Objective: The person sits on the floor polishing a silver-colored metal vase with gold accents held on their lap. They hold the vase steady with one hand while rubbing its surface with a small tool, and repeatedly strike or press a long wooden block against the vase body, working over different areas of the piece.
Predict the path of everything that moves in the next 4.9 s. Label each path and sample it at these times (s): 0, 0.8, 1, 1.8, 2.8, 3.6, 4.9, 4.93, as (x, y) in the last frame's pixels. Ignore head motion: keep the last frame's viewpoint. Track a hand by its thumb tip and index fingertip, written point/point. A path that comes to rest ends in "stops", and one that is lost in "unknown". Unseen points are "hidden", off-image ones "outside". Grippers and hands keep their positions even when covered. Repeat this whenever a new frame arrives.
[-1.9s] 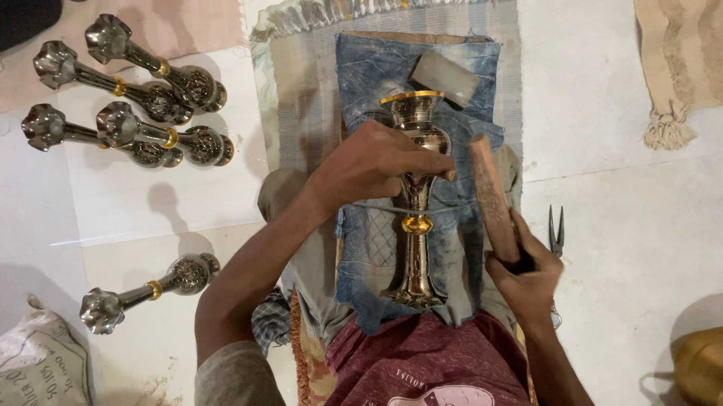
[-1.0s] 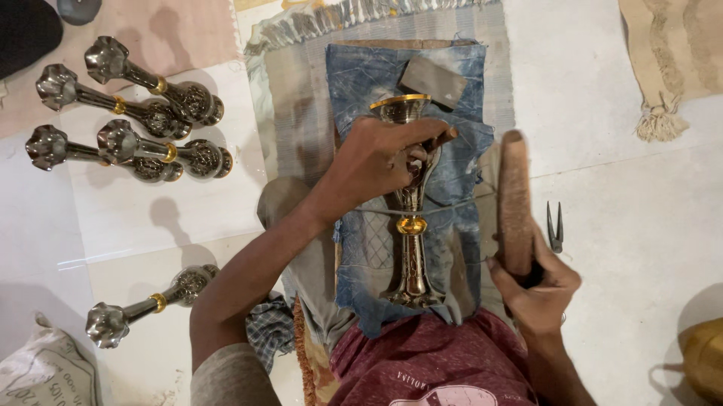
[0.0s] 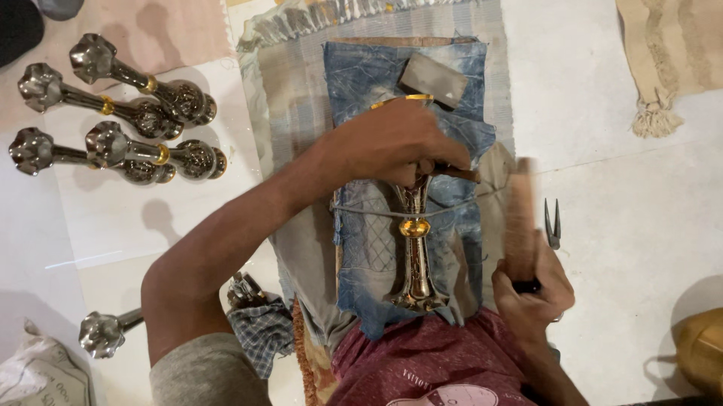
long wooden striking block: (521, 229) (538, 156) (536, 130) (544, 110) (485, 235) (498, 224) (510, 109) (503, 104)
small metal chisel: (452, 171) (409, 146) (409, 149) (416, 131) (417, 118) (431, 159) (377, 139) (378, 137)
left hand: (428, 168)/(466, 165) (407, 149)/(429, 122) (405, 143)/(415, 125) (399, 143)/(412, 110) (408, 134)/(433, 107) (405, 154)/(442, 148) (374, 149)/(374, 124) (372, 149)/(375, 124)
right hand: (505, 265)/(529, 233) (588, 203)/(583, 116) (597, 172)/(550, 104) (586, 149)/(572, 77) (473, 277)/(497, 236) (484, 255)/(510, 224) (575, 150)/(490, 77) (568, 150)/(488, 75)

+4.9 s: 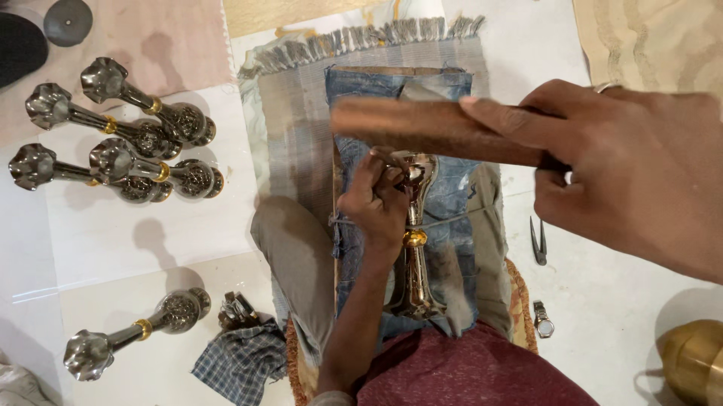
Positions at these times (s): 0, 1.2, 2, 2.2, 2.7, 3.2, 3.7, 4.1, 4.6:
long wooden striking block: (503, 133) (544, 200) (559, 94) (525, 86) (489, 183) (495, 290) (552, 179) (642, 143) (610, 162)
small metal chisel: (390, 159) (455, 162) (433, 142) (428, 148) (400, 140) (442, 108) (496, 113) (502, 126) (510, 142)
left hand: (384, 170)/(387, 148) (429, 158)/(466, 151) (414, 150)/(428, 123) (424, 150)/(429, 136) (415, 144)/(395, 133) (459, 120)/(447, 96) (479, 119)/(497, 94) (471, 139)/(486, 113) (483, 154)/(522, 124)
right hand: (557, 171)/(490, 110) (559, 232)/(583, 191) (610, 131)/(554, 67) (597, 111)/(498, 63) (538, 194)/(463, 150) (515, 296)/(508, 271) (553, 229)/(551, 194) (642, 153)/(632, 117) (623, 210)/(629, 151)

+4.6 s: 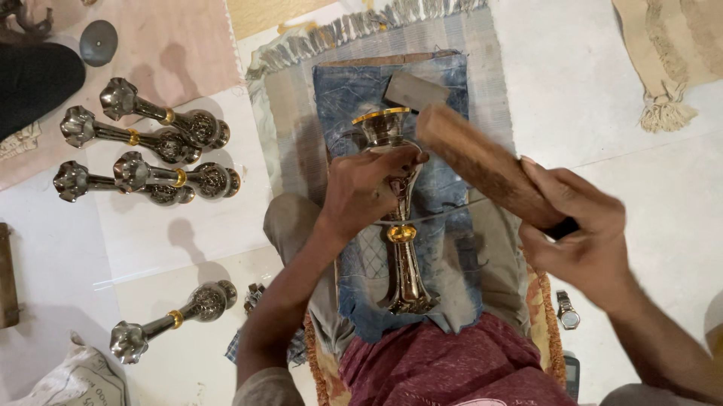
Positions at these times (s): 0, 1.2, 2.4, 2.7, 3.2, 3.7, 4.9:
long wooden striking block: (508, 180) (480, 237) (474, 167) (465, 163) (453, 190) (468, 202) (479, 228)
small metal chisel: (411, 165) (399, 167) (379, 169) (368, 173) hidden hidden (361, 177)
left hand: (393, 175)/(414, 149) (378, 177)/(405, 151) (365, 185)/(372, 156) (361, 187)/(358, 160) (358, 198)/(364, 195) (372, 198)/(374, 189) (349, 178)/(363, 160)
right hand: (529, 227)/(517, 172) (479, 277)/(493, 233) (524, 206)/(480, 149) (525, 200)/(461, 145) (490, 221)/(406, 172) (500, 225)/(449, 183) (478, 267)/(496, 227)

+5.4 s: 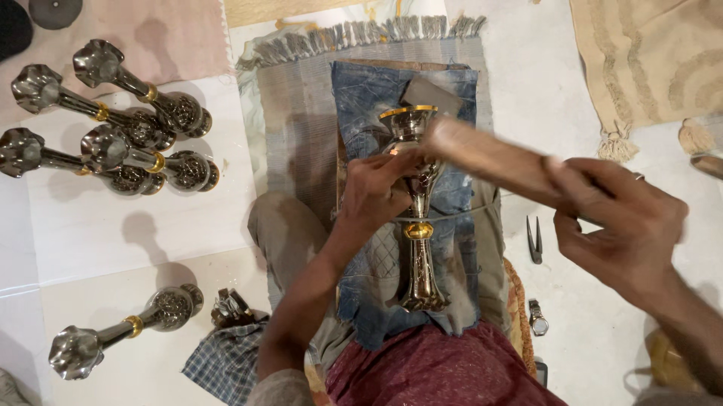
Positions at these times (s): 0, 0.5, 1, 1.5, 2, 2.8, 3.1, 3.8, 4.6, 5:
long wooden striking block: (537, 178) (537, 177) (515, 173) (514, 171) (515, 182) (544, 185) (547, 228) (505, 244) (501, 184) (512, 175)
small metal chisel: (416, 160) hidden hidden hidden hidden (435, 180) (464, 183) (426, 149) hidden hidden
left hand: (407, 176)/(423, 143) (396, 182)/(407, 170) (397, 188)/(398, 188) (398, 187)/(402, 176) (404, 185)/(403, 174) (418, 186)/(445, 174) (435, 187)/(469, 174) (427, 157)/(437, 134) (398, 190)/(406, 172) (401, 191)/(402, 188)
right hand: (564, 212)/(553, 167) (570, 207)/(530, 152) (556, 204)/(484, 157) (543, 199)/(482, 152) (536, 211)/(468, 168) (566, 222)/(571, 178) (538, 249)/(555, 212) (489, 273)/(517, 239) (529, 206)/(510, 168) (535, 196)/(467, 157)

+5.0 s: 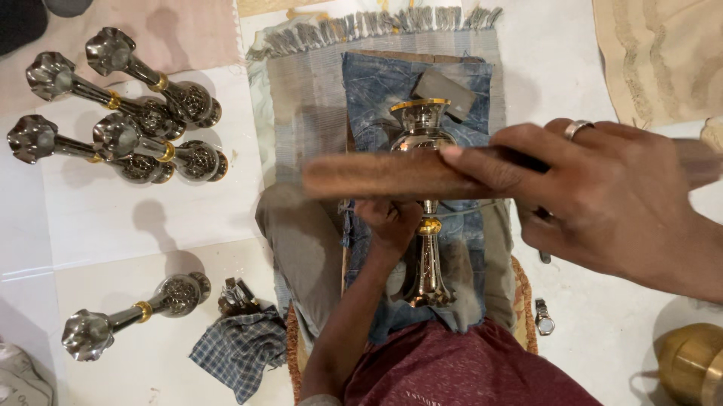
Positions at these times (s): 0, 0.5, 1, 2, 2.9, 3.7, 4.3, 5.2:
long wooden striking block: (508, 173) (541, 163) (484, 167) (536, 197) (539, 198) (505, 265) (491, 220) (520, 180)
small metal chisel: hidden hidden (396, 177) hidden hidden (466, 211) (390, 181) hidden
left hand: (401, 187)/(402, 184) (397, 189)/(402, 179) (403, 181)/(403, 170) (425, 186)/(421, 180) (414, 202)/(420, 189) (457, 204)/(472, 203) (394, 184)/(392, 173) (396, 202)/(398, 193)
right hand: (533, 195)/(463, 153) (500, 195)/(429, 152) (507, 198)/(468, 134) (506, 208)/(444, 193) (545, 214)/(522, 175) (499, 270)/(525, 263) (485, 254)/(503, 215) (491, 207)/(426, 172)

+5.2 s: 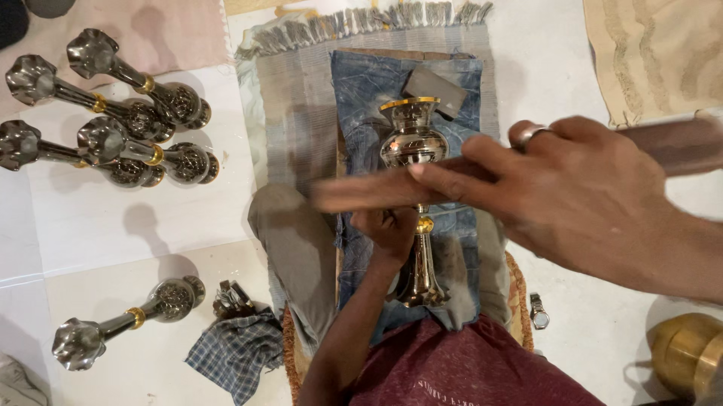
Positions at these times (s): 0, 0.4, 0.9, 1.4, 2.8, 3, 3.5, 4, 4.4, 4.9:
long wooden striking block: (520, 171) (541, 178) (516, 248) (495, 215) (519, 249) (538, 250) (556, 219) (586, 150) (568, 88) (520, 124)
small metal chisel: hidden hidden (424, 126) (459, 137) (468, 177) (467, 177) (461, 163) (442, 147) (414, 144) (419, 138)
left hand: (394, 196)/(395, 188) (389, 189)/(388, 181) (414, 137)/(430, 103) (432, 149)/(473, 124) (458, 160)/(488, 168) (439, 157)/(474, 168) (423, 154)/(469, 153) (429, 155)/(449, 135) (393, 152)/(408, 124) (423, 147)/(432, 129)
right hand: (491, 199)/(425, 165) (527, 201)/(460, 173) (495, 278)/(507, 256) (482, 258)/(500, 219) (492, 265)/(520, 237) (501, 257)/(521, 243) (522, 249)/(543, 217) (554, 192)/(564, 141) (575, 156)/(572, 50) (518, 180)/(524, 107)

